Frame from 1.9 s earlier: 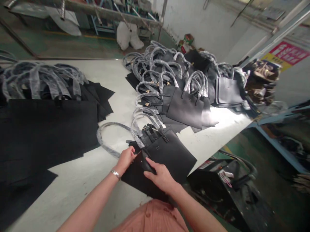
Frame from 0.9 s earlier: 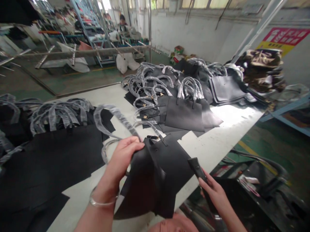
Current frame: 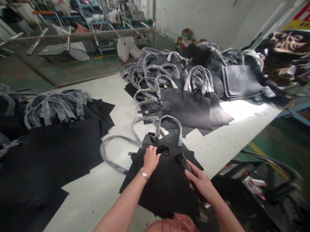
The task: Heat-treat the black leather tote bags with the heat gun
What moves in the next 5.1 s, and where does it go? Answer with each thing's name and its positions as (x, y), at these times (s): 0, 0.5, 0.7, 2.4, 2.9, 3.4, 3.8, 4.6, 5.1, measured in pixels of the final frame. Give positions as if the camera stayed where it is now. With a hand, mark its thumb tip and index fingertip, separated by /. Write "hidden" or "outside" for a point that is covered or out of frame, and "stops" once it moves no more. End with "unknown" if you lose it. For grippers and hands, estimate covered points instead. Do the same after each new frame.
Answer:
black heat gun with hose: (187, 170) (173, 163) (170, 158) (167, 171) (165, 172) (186, 167) (183, 165) (181, 165) (181, 166)
black leather tote panel with buckle: (167, 180) (161, 179) (161, 176) (161, 178) (162, 183) stops
left hand: (159, 154)/(157, 150) (158, 156)/(157, 151) (159, 156)/(157, 153) (171, 167)/(174, 169) (167, 170)/(170, 169) (174, 172)/(176, 172) (172, 169)/(174, 173) (174, 170)/(173, 174) (174, 172)/(174, 175)
right hand: (186, 170)/(186, 160) (171, 161)/(170, 155) (168, 160)/(170, 154) (168, 179)/(168, 160) (162, 186)/(168, 168) (177, 176)/(181, 170) (177, 178)/(180, 171) (175, 176)/(178, 169) (174, 178)/(178, 170)

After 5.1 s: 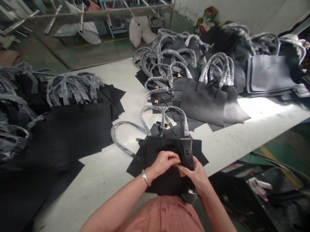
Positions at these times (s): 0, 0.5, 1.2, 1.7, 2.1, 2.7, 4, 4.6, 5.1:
left hand: (180, 161)/(180, 163) (179, 160)/(178, 164) (179, 160)/(178, 164) (176, 156)/(176, 160) (178, 159)/(178, 165) (179, 162)/(180, 163) (177, 161)/(179, 165) (174, 155)/(174, 159) (177, 159)/(179, 158)

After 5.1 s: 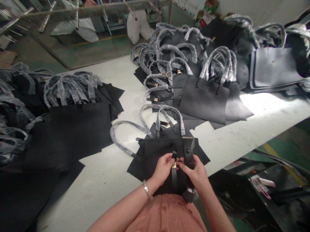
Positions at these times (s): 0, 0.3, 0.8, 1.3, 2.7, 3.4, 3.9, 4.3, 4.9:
black heat gun with hose: (189, 155) (191, 155) (193, 163) (191, 164) hidden (156, 160) stops
black leather tote panel with buckle: (170, 168) (171, 167) (172, 166) (172, 166) (188, 156) (195, 159) (189, 161) (185, 161) (185, 160)
pink thread snips: (263, 191) (263, 191) (263, 191) (263, 191) (263, 191) (234, 172) (206, 153) (190, 152) (187, 150)
left hand: (178, 159)/(179, 157) (178, 158)/(179, 156) (178, 158)/(182, 157) (178, 157)/(181, 157) (190, 155)/(188, 152) (191, 149)/(191, 148) (193, 150)/(192, 145) (189, 151)/(188, 146) (186, 149)/(186, 144)
right hand: (180, 163)/(184, 158) (185, 164)/(188, 161) (191, 174)/(193, 175) (191, 171)/(192, 174) (254, 165)/(251, 165) unknown

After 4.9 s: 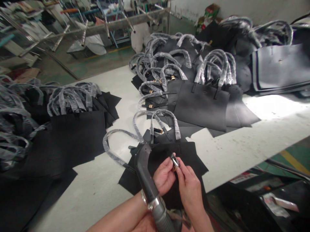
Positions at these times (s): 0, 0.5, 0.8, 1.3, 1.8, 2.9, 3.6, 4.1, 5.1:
black heat gun with hose: (144, 173) (144, 173) (144, 173) (144, 173) (144, 173) (144, 173) (158, 172) (170, 171) (189, 177)
black leather tote panel with buckle: (172, 174) (173, 174) (173, 173) (171, 174) (171, 174) (167, 176) (165, 177) (164, 177) (162, 176)
pink thread snips: (176, 162) (175, 160) (177, 157) (218, 157) (229, 162) stops
left hand: (173, 161)/(175, 155) (174, 160)/(175, 155) (175, 160)/(177, 155) (174, 162)/(171, 159) (171, 157)/(170, 158) (166, 159)/(167, 159) unknown
right hand: (179, 169)/(178, 159) (178, 165)/(178, 158) (180, 162)/(181, 155) (216, 155)/(218, 155) (159, 196)/(155, 184) (178, 162)/(176, 169) unknown

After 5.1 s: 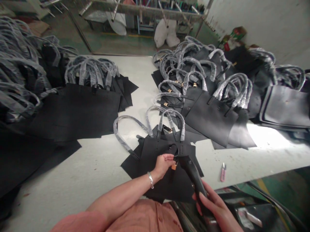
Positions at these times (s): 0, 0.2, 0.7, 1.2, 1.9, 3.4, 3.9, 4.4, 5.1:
black heat gun with hose: (193, 175) (195, 169) (190, 167) (189, 168) (164, 162) (227, 215) hidden hidden (183, 141)
black leather tote panel with buckle: (168, 169) (168, 168) (167, 167) (167, 167) (167, 167) (172, 174) (153, 162) (97, 119) (97, 119)
left hand: (177, 163)/(173, 157) (177, 160)/(174, 155) (171, 171)/(174, 163) (170, 171)/(176, 165) (172, 179)/(175, 172) (158, 147)/(158, 148) (141, 137)/(144, 130) (97, 104)/(95, 100) (162, 175)/(165, 161)
right hand: (198, 189)/(195, 178) (197, 182)/(197, 172) (190, 169)/(190, 163) (190, 174)/(192, 166) (163, 169)/(163, 158) (223, 231)/(229, 217) unknown

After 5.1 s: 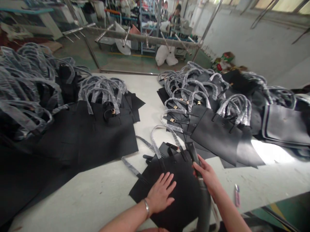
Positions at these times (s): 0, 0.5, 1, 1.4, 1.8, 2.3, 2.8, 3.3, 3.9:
black heat gun with hose: (195, 160) (179, 186) (175, 194) (176, 197) (176, 196) (176, 198) (168, 191) (165, 181) (199, 186)
black leather tote panel with wrapped handle: (180, 190) (191, 196) (191, 196) (191, 196) (191, 196) (191, 196) (191, 196) (191, 196) (186, 192)
left hand: (176, 200)/(178, 182) (182, 213)/(182, 194) (169, 204)/(171, 203) (158, 177)/(156, 178) (160, 173)/(158, 175) (163, 202)/(166, 199) (162, 203)/(166, 200) (162, 204)/(166, 200) (179, 151)/(181, 152)
right hand: (195, 164)/(196, 156) (181, 196)/(179, 183) (179, 208)/(177, 191) (181, 211)/(177, 192) (183, 212)/(179, 193) (179, 210)/(174, 191) (173, 205)/(171, 188) (169, 193)/(170, 178) (203, 201)/(202, 189)

